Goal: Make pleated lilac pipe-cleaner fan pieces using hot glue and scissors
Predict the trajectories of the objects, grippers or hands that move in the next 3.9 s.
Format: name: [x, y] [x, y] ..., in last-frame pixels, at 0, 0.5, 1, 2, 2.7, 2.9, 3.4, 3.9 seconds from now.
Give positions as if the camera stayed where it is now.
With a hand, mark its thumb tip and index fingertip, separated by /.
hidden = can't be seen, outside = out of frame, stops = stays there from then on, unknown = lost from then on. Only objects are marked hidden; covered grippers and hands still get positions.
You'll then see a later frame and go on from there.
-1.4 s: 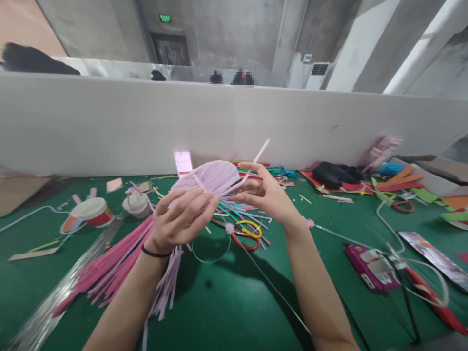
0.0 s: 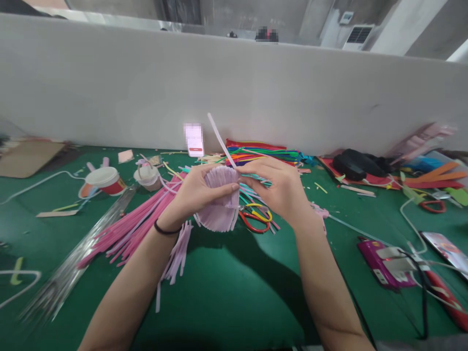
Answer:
pleated lilac pipe-cleaner fan piece on a wire: [219, 199] [220, 198] [216, 201] [213, 200] [207, 180] [206, 179] [205, 176] [205, 175]
left hand: [240, 185]/[234, 182] [239, 188]/[234, 181] [232, 177]/[227, 176] [235, 183]/[231, 182] [195, 147]/[191, 154] [200, 148]/[195, 156] [203, 150]/[198, 158] [196, 146]/[191, 156]
right hand: [242, 179]/[233, 173] [242, 184]/[238, 185] [240, 181]/[236, 180] [233, 178]/[231, 180] [232, 174]/[229, 168] [229, 175]/[228, 174] [227, 176]/[228, 184] [233, 171]/[230, 177]

